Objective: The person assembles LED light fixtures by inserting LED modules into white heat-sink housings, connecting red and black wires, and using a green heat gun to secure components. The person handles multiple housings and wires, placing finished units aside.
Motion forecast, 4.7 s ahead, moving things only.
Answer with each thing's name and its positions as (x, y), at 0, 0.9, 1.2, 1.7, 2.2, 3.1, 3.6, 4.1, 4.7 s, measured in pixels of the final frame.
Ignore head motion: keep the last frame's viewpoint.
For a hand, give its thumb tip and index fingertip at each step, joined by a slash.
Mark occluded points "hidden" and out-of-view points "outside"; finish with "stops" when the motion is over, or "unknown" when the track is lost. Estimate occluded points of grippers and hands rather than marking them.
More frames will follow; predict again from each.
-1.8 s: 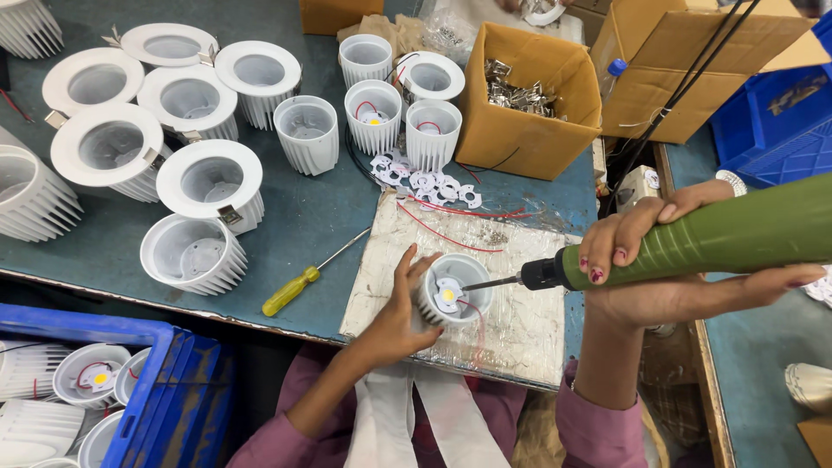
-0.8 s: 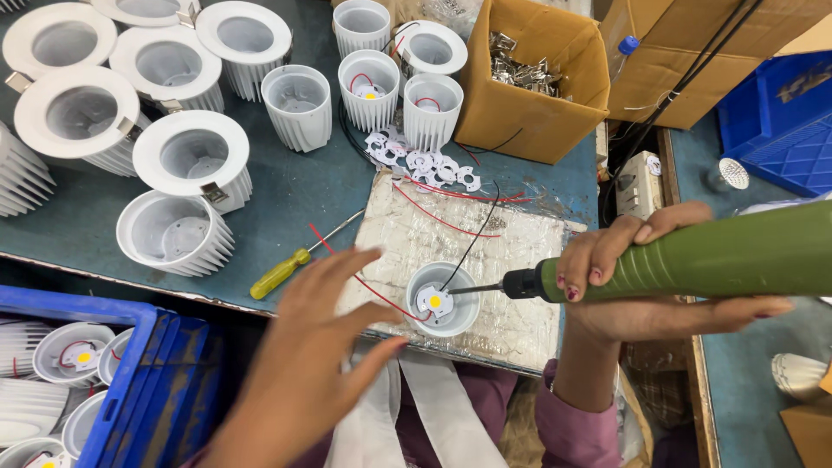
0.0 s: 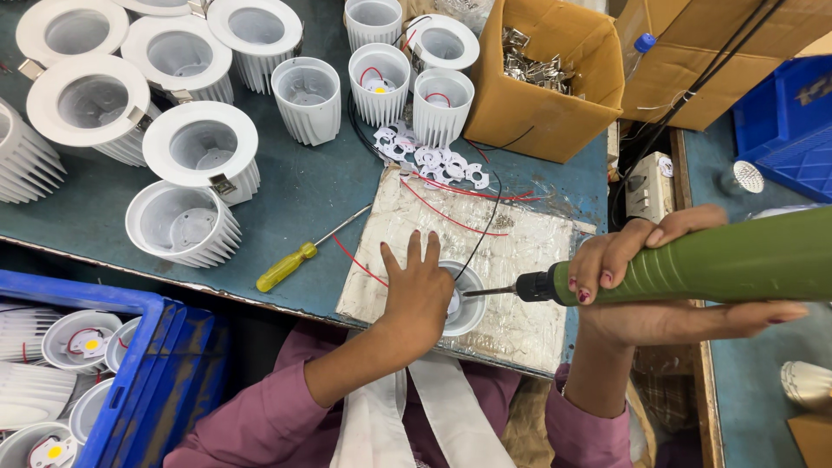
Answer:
green electric screwdriver: (702, 264) (668, 256) (663, 257) (659, 255) (650, 261) (626, 252) (628, 251) (641, 282) (682, 243)
left hand: (435, 309)/(433, 287) (430, 307)/(438, 295) (431, 307)/(438, 295) (432, 308)/(439, 294) (434, 305)/(440, 291) (437, 304)/(443, 290) (436, 301)/(442, 289) (436, 305)/(441, 291) (439, 372)/(419, 343)
right hand: (814, 329)/(657, 256) (747, 304)/(619, 238) (736, 301)/(617, 232) (712, 298)/(606, 232) (694, 314)/(594, 238) (647, 315)/(554, 236) (650, 316)/(558, 237) (673, 340)/(561, 254) (747, 301)/(610, 239)

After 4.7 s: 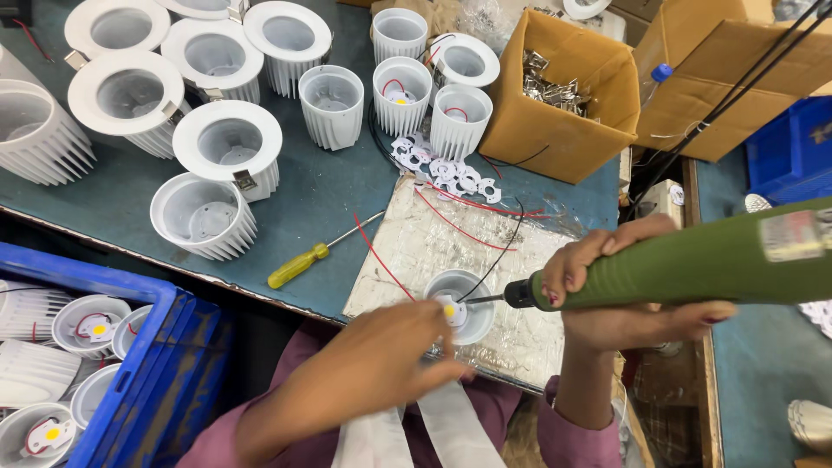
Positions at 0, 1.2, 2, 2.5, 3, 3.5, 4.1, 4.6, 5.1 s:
green electric screwdriver: (689, 264) (621, 245) (653, 266) outside outside stops
white housing with LED and wires: (459, 307) (465, 303) (466, 309) (466, 319) (467, 334) (456, 312) (463, 296) (468, 302) (472, 302)
left hand: (443, 376)/(425, 347) (467, 345)/(455, 269) (467, 350)/(454, 270) (457, 351)/(460, 277) (450, 369)/(461, 282) (434, 319)/(429, 242) (459, 271)/(469, 244) (460, 261)/(465, 255) (467, 263)/(465, 259)
right hand: (750, 320)/(618, 254) (554, 274)/(569, 253) (547, 258)/(572, 248) (813, 345)/(805, 312) (509, 347)/(493, 314) (454, 350)/(443, 336) (473, 326)/(480, 300) (558, 307)/(544, 290) (487, 339)/(492, 343)

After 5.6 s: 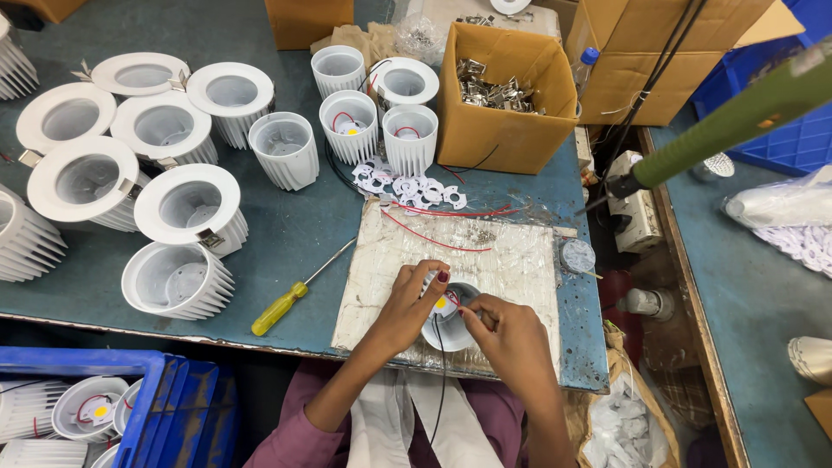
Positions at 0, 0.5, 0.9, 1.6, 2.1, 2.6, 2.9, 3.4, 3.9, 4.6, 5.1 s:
left hand: (442, 278)/(445, 270) (453, 294)/(444, 267) (467, 303)/(457, 273) (433, 272)/(443, 264) (368, 179)/(382, 176) (360, 186)/(370, 184) (403, 269)/(401, 265) (421, 284)/(428, 280) (416, 270)/(423, 271) (405, 267)/(407, 265) (416, 274)/(425, 271)
right hand: (464, 316)/(469, 317) (461, 310)/(466, 313) (459, 314)/(464, 319) (477, 309)/(476, 283) (467, 315)/(466, 290) (469, 311)/(467, 296) (472, 313)/(465, 306) (439, 307)/(449, 279) (442, 309)/(445, 281) (434, 304)/(440, 283) (444, 299)/(447, 280)

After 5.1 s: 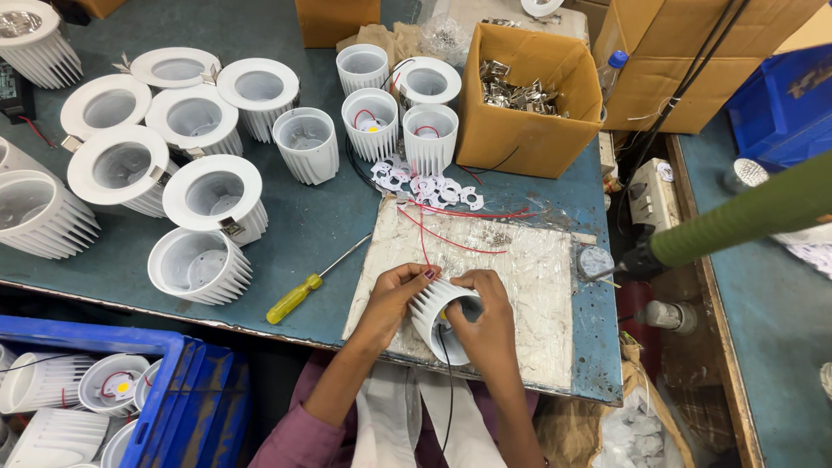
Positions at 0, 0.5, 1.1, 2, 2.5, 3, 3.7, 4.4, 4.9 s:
left hand: (427, 275)/(436, 273) (427, 277)/(428, 277) (419, 266)/(417, 262) (447, 304)/(434, 279) (439, 297)/(431, 271) (443, 308)/(433, 271) (446, 308)/(429, 269) (448, 309)/(429, 269) (457, 316)/(432, 277)
right hand: (453, 302)/(456, 284) (451, 304)/(451, 284) (454, 296)/(452, 280) (518, 372)/(512, 353) (504, 371)/(507, 372) (466, 331)/(475, 336) (465, 325)/(466, 321) (462, 320)/(465, 319) (464, 327)/(462, 324)

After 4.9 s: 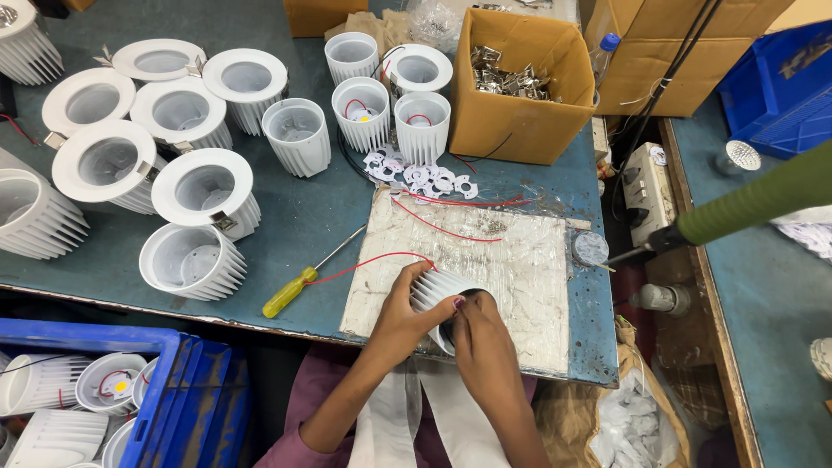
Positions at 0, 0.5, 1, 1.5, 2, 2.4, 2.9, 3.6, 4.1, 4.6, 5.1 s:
white housing with LED and wires: (445, 306) (453, 305) (453, 306) (457, 316) (455, 320) (443, 316) (442, 305) (438, 303) stops
left hand: (456, 302)/(430, 265) (455, 301)/(433, 265) (463, 314)/(437, 266) (465, 324)/(447, 273) (456, 326)/(461, 277) (436, 302)/(451, 270) (438, 289)/(446, 261) (434, 302)/(455, 264) (430, 302)/(456, 265) (426, 307)/(457, 263) (424, 298)/(451, 261)
right hand: (463, 313)/(461, 310) (457, 310)/(462, 300) (466, 323)/(466, 316) (468, 323)/(471, 319) (471, 265)/(460, 265) (499, 236)/(489, 232) (467, 239)/(457, 244) (460, 249)/(454, 256) (465, 255)/(463, 251) (468, 261)/(468, 260) (468, 261)/(469, 262)

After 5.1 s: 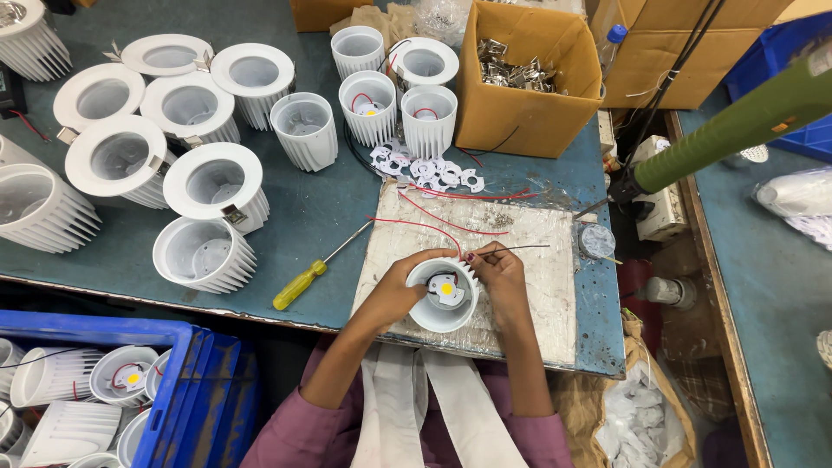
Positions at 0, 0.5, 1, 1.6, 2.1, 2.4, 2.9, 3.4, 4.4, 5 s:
white housing with LED and wires: (442, 294) (444, 296) (448, 297) (448, 297) (441, 312) (341, 211) (330, 187) (335, 180) stops
empty white ribbed housing: (304, 130) (304, 130) (304, 130) (304, 130) (304, 130) (304, 130) (304, 130) (302, 107) (461, 291) (461, 291)
loose red wire: (447, 224) (447, 224) (447, 224) (447, 224) (447, 224) (447, 224) (447, 224) (447, 224) (436, 194) (461, 180)
left hand: (427, 293)/(454, 256) (432, 278)/(446, 257) (434, 272)/(452, 257) (437, 275)/(450, 260) (419, 292)/(437, 264) (316, 216)/(311, 176) (319, 192)/(293, 159) (327, 116)/(318, 99) (445, 281)/(453, 250) (389, 176)/(394, 165)
right hand: (470, 257)/(471, 257) (471, 258)/(472, 260) (473, 257)/(475, 260) (477, 255)/(480, 262) (488, 252)/(486, 267) (516, 250)/(498, 263) (504, 250)/(489, 266) (503, 243)/(488, 260) (437, 202)/(442, 198) (473, 187)/(479, 190)

